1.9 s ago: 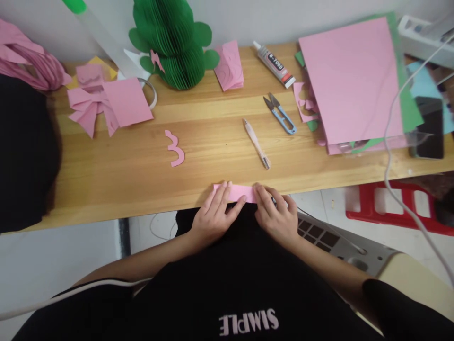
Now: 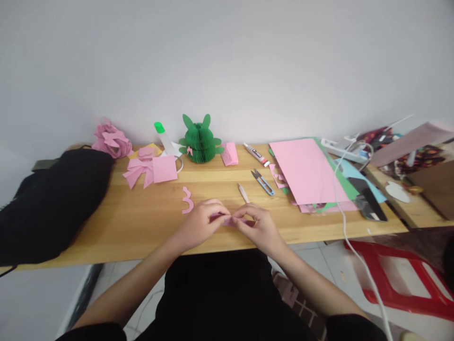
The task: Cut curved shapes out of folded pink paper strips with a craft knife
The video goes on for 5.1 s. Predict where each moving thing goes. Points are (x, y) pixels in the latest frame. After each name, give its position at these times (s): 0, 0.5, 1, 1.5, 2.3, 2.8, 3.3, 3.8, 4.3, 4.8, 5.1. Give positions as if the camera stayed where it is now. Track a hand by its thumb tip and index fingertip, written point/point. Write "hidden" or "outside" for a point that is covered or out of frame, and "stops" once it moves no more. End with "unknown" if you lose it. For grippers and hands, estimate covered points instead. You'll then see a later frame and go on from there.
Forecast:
folded pink paper strip: (230, 221) (232, 206) (232, 207) (229, 225) (224, 214) (226, 207) (228, 213) (224, 211) stops
left hand: (229, 212)/(230, 221) (221, 201)/(223, 209) (215, 199)/(216, 207) (226, 223)/(218, 237) (217, 212)/(215, 223) (214, 204)/(216, 213) (227, 229)/(224, 242) (208, 211)/(210, 209) (215, 207)/(219, 198) (212, 210)/(219, 203) (213, 220)/(221, 215)
right hand: (233, 217)/(233, 222) (255, 201)/(254, 204) (250, 201)/(252, 209) (235, 214)/(239, 218) (234, 202)/(239, 205) (237, 195)/(242, 200) (230, 188)/(231, 191) (233, 202)/(229, 203) (221, 208)/(218, 197) stops

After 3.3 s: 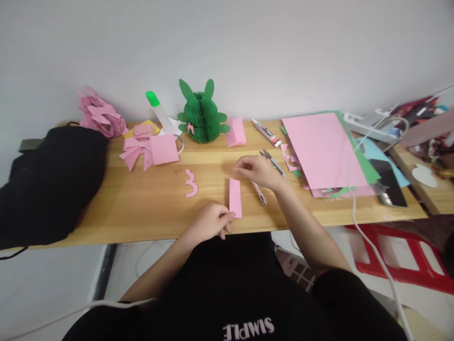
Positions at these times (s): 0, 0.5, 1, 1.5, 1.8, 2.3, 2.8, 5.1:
wavy pink paper template: (192, 183) (192, 183) (192, 183) (192, 183) (192, 183) (192, 183) (197, 199) (236, 193)
left hand: (233, 214)/(230, 226) (213, 196)/(215, 193) (220, 191)/(224, 182) (217, 194)/(225, 187) (219, 205)/(227, 199) (219, 219)/(227, 218) (202, 230)/(203, 212) (229, 198)/(229, 202)
right hand: (238, 171)/(238, 175) (240, 186)/(235, 187) (227, 192)/(224, 181) stops

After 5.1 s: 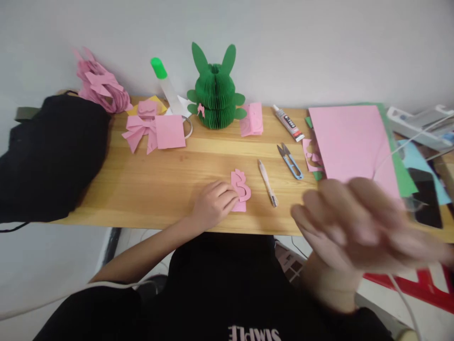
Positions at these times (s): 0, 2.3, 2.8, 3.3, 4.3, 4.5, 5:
wavy pink paper template: (242, 187) (242, 194) (246, 197) (249, 205) (247, 209) stops

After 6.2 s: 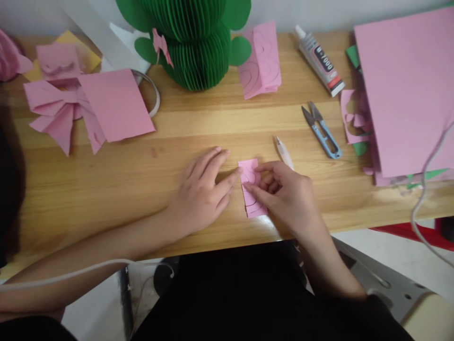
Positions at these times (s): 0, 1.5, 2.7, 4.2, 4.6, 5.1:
left hand: (227, 185)/(239, 172) (230, 186)/(245, 172) (230, 186)/(243, 172) (226, 193)/(242, 188) (227, 194)/(241, 188) (239, 195)/(241, 187)
right hand: (247, 185)/(253, 174) (245, 185)/(255, 173) (246, 185)/(256, 173) (253, 228)/(249, 208) stops

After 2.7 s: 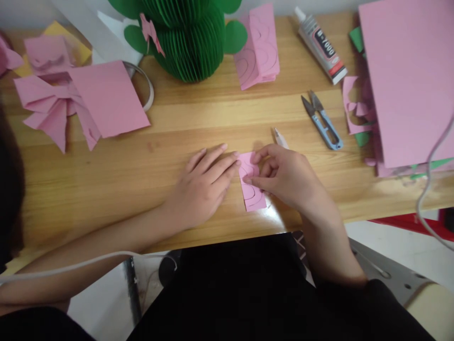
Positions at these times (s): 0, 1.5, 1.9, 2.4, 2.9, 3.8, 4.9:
white translucent pen: (282, 141) (282, 141) (282, 141) (282, 141) (282, 141) (282, 141) (300, 153)
left hand: (228, 180)/(241, 166) (224, 187)/(240, 182) (224, 188)/(239, 182) (237, 188)/(239, 181) (239, 191)/(241, 183) (238, 189)/(244, 181) (237, 188)/(246, 182)
right hand: (244, 179)/(254, 166) (252, 222)/(248, 201) (251, 222)/(250, 201) (252, 223)/(248, 203) (252, 221)/(248, 203) (270, 194)/(264, 180) (258, 144)/(251, 156)

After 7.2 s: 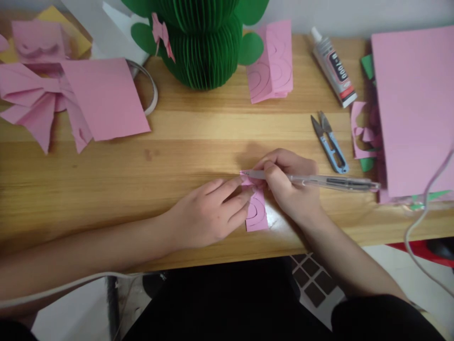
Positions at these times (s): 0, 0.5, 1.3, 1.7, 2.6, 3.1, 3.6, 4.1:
white translucent pen: (310, 180) (314, 182) (316, 183) (318, 184) (322, 185) (325, 186) (332, 184) (332, 182)
right hand: (266, 165)/(257, 177) (270, 167)/(262, 177) (270, 167)/(263, 178) (271, 167)/(263, 179) (272, 170)/(266, 181) (274, 172)/(268, 184) (278, 174)/(273, 188) (277, 173)/(275, 188)

